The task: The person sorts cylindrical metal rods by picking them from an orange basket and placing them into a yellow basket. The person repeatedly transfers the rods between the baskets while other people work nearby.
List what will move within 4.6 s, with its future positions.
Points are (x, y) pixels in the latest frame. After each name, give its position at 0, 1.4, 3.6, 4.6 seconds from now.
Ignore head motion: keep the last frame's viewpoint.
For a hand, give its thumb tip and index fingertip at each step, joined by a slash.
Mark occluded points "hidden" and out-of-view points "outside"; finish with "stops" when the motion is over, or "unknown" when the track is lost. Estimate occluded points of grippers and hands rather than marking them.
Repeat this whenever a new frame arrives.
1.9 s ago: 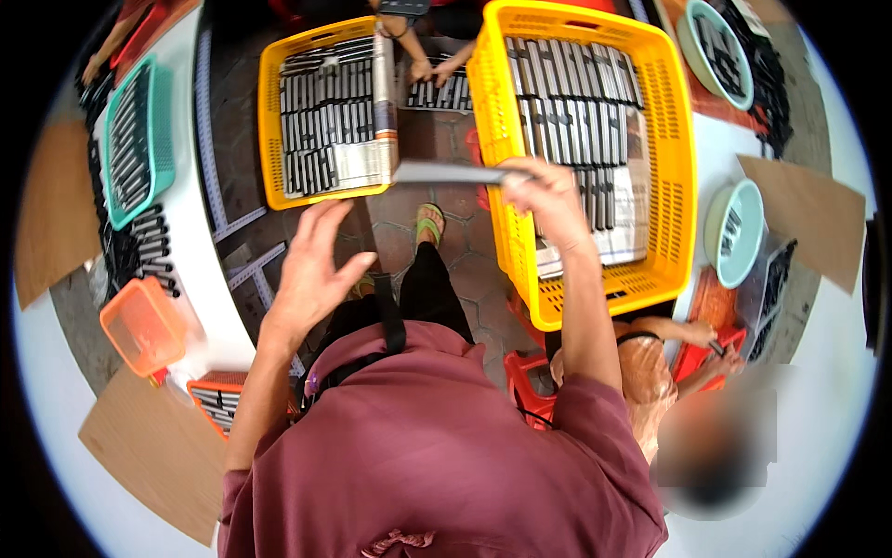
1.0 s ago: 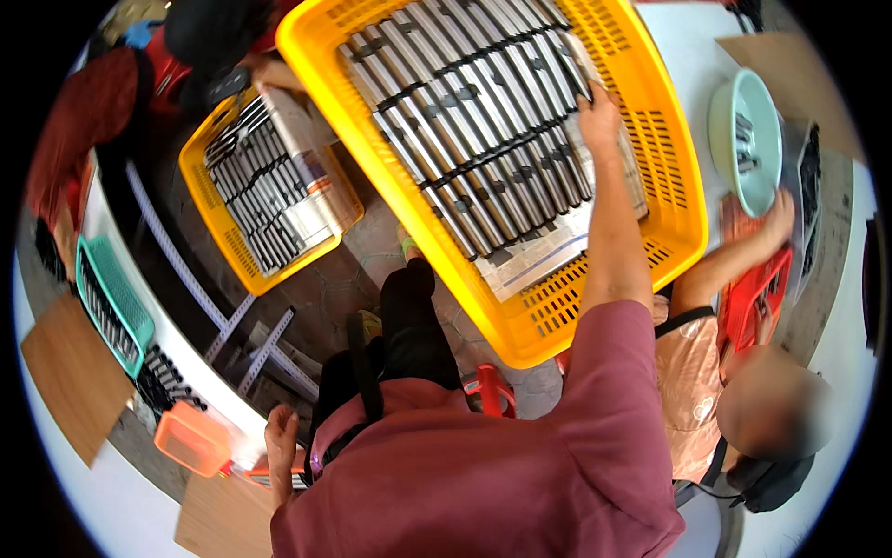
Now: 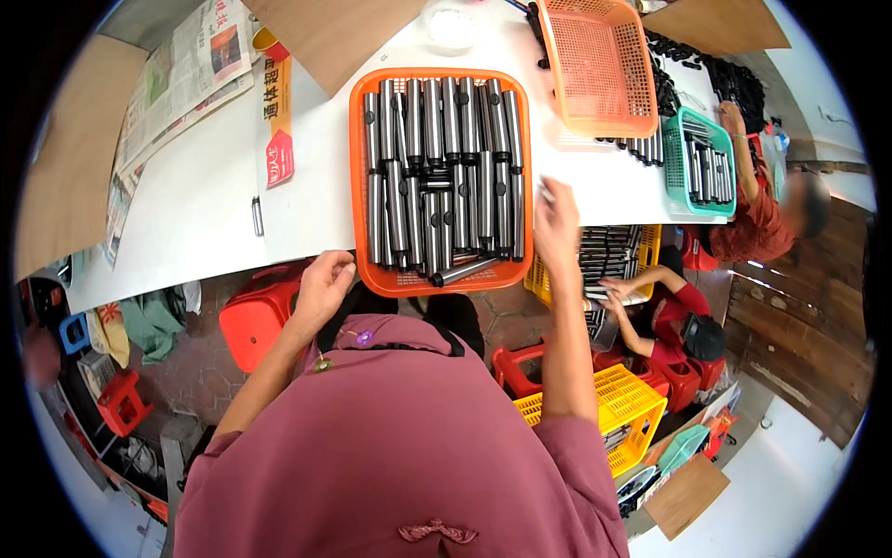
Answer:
silver metal rod with black ends: hidden (543, 321) (494, 392) (579, 404)
left hand: (351, 268)/(350, 261) (322, 284)/(328, 278) (279, 526)/(324, 461) (413, 341)/(415, 331)
right hand: (543, 198)/(548, 182) (527, 315)/(538, 318) (482, 397)/(490, 395) (570, 403)/(576, 406)

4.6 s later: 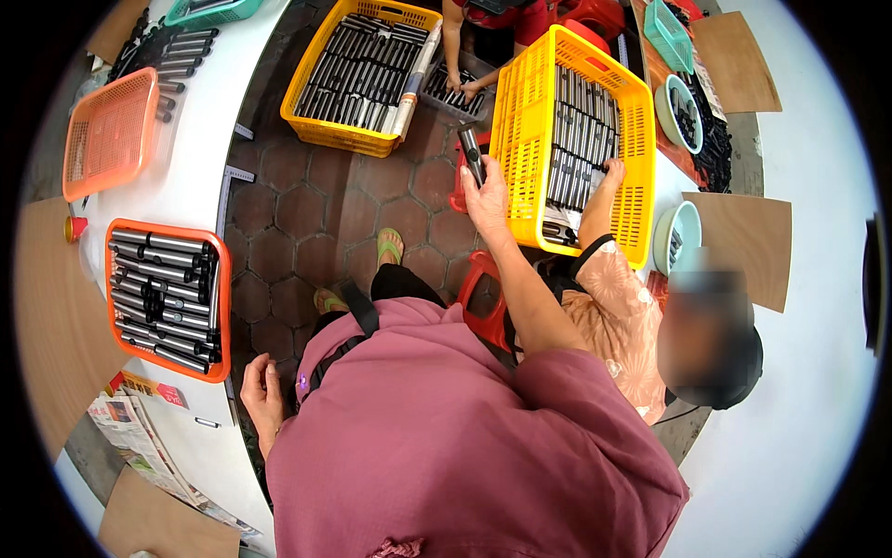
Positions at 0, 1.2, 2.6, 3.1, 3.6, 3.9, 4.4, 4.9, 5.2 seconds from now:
silver metal rod with black ends: (474, 158) (442, 221) (459, 246) (489, 198) (598, 122) (472, 116) (581, 156) (560, 185) hidden
left hand: (269, 366)/(268, 358) (167, 471)/(161, 467) unknown
right hand: (464, 171)/(478, 160) (439, 236)/(449, 224) (457, 262)/(468, 254) (485, 211)/(494, 206) (585, 116)/(589, 119) (466, 109)/(467, 119) (570, 145)/(583, 154) (543, 181)/(550, 192) (537, 192)/(536, 199)

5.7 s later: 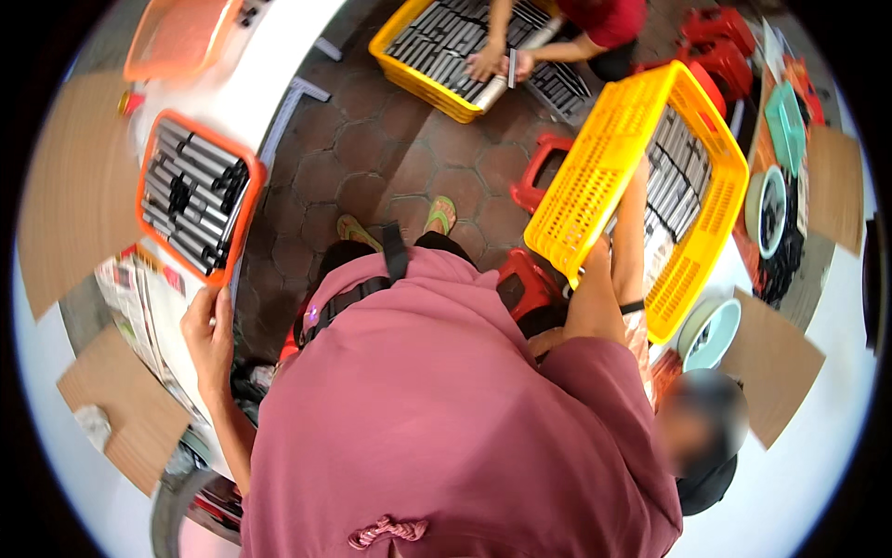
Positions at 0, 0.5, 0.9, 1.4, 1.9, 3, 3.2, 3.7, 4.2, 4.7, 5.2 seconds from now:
silver metal rod with black ends: hidden hidden hidden hidden hidden (211, 207) (210, 206) (172, 248) (182, 264) (181, 262) (170, 261)
silver metal rod with black ends: hidden hidden hidden hidden hidden hidden hidden hidden hidden (200, 223) (169, 245)
left hand: (224, 292)/(226, 295) (213, 275)/(217, 281) (216, 272)/(220, 280) (220, 276)/(222, 277) (191, 246)/(193, 238) (187, 250)/(190, 239) (183, 251)/(187, 241) (164, 240)/(176, 235) (171, 252)/(183, 248) (175, 248)/(184, 245) (162, 241)/(173, 236)
right hand: (625, 152)/(634, 156) (619, 204)/(633, 209) (238, 157)/(229, 150) (208, 220)/(207, 198) (211, 219)/(213, 199) (215, 217)/(217, 198) (211, 216)/(212, 192) (174, 254)/(172, 236) (209, 232)/(211, 209) (214, 228)/(212, 213) (183, 250)/(178, 235)

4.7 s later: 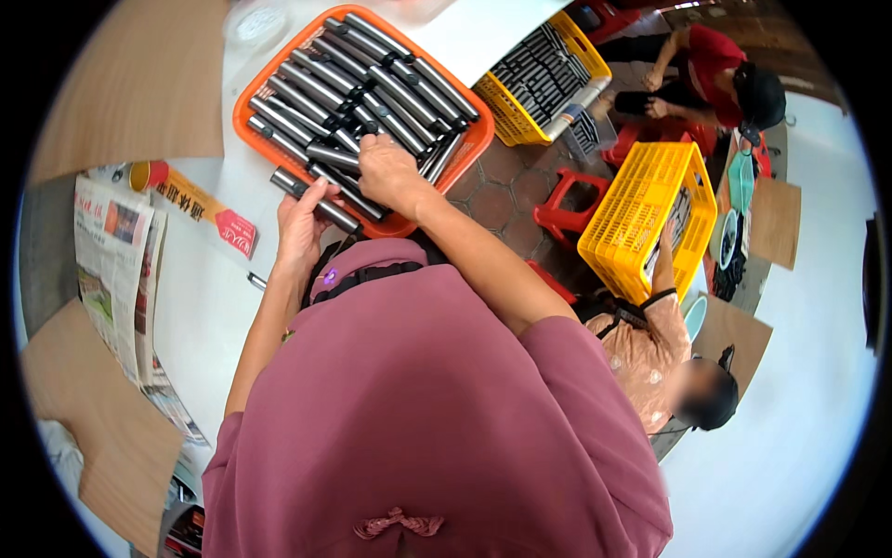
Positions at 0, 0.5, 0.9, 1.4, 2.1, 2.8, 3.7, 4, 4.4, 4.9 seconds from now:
silver metal rod with black ends: (315, 201) (309, 193) (293, 197) (311, 199) (305, 205) (307, 206) (281, 219) (280, 222) (266, 225) (261, 255)
silver metal rod with black ends: (346, 162) (322, 169) (311, 181) (326, 187) (320, 196) (322, 196) (292, 206) (291, 210) (275, 213) (268, 239)
silver metal rod with black ends: hidden hidden hidden (348, 164) (353, 177) (421, 122) (577, 125) (642, 161) (691, 243) hidden
left hand: (320, 178)/(322, 180) (315, 159)/(323, 161) (306, 165)/(306, 155) (323, 170)/(327, 157) (318, 181)/(320, 172) (321, 181)/(321, 173) (285, 187)/(290, 187) (281, 191)/(287, 193) (266, 193)/(273, 192) (255, 220)/(260, 221)
right hand: (371, 172)/(372, 154) (343, 183)/(350, 161) (338, 202)/(336, 149) (343, 176)/(350, 168) (350, 193)/(360, 174) (410, 144)/(426, 134) (574, 120)/(572, 126) (641, 152)/(642, 158) (688, 233)/(693, 240) (617, 243)/(611, 250)

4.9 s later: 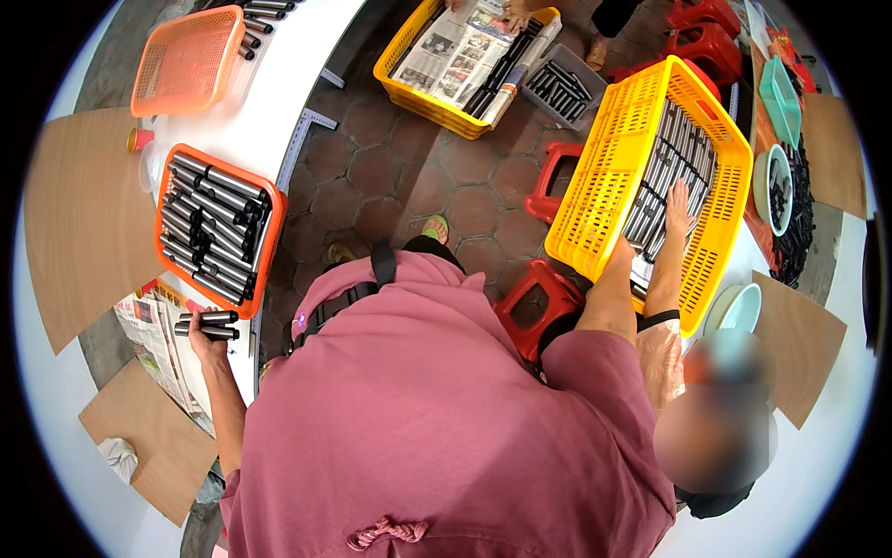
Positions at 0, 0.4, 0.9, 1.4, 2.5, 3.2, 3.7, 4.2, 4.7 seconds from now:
silver metal rod with black ends: (206, 331) (209, 329) (190, 316) (185, 314) (199, 301) (211, 304) (207, 284) (323, 185) (635, 242)
silver metal rod with black ends: (209, 318) (212, 317) (195, 301) (186, 301) (648, 242) (631, 259) hidden hidden hidden
left hand: (195, 310)/(202, 307) (198, 309)/(203, 306) (180, 295)/(186, 286) (174, 295)/(181, 277) (174, 271)/(190, 277) (182, 277)/(201, 286) (180, 259)/(202, 269) (318, 195)/(313, 172) (290, 225)/(297, 215)
right hand: (612, 227)/(609, 237) (604, 236)/(607, 246) (381, 139)/(385, 122) (191, 321)/(199, 289) (649, 230)/(642, 243) (606, 253)/(610, 256) (663, 209)/(663, 206) (318, 227)/(342, 193) (631, 224)/(623, 234)

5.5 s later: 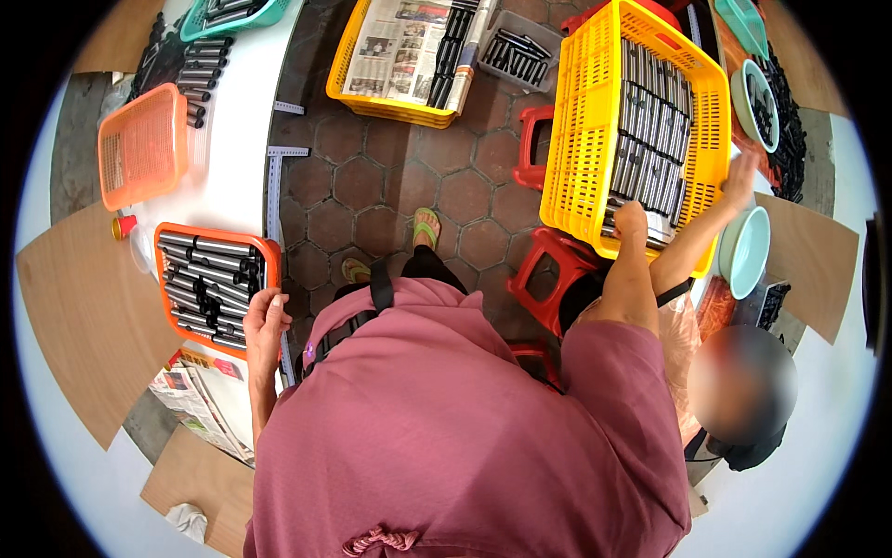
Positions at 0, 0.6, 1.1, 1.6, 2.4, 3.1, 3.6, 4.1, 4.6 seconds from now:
silver metal rod with black ends: hidden hidden hidden hidden hidden (193, 287) (201, 365) (220, 357) (225, 360)
silver metal rod with black ends: hidden hidden hidden hidden hidden (192, 278) (182, 353) (195, 336) (203, 347)
left hand: (277, 297)/(281, 290) (285, 302)/(289, 297) (270, 327)/(275, 321) (251, 365)/(258, 359) (242, 370)/(248, 365) (217, 366)/(224, 359) (177, 352)/(186, 330) (187, 346)/(201, 327) (199, 343)/(208, 321)
right hand: (624, 214)/(621, 220) (663, 144)/(658, 141) (265, 284)/(269, 281) (235, 318)/(234, 310) (202, 289)/(178, 265) (194, 298)/(186, 284) (196, 376)/(188, 339) (202, 360)/(201, 333) (217, 366)/(200, 329)

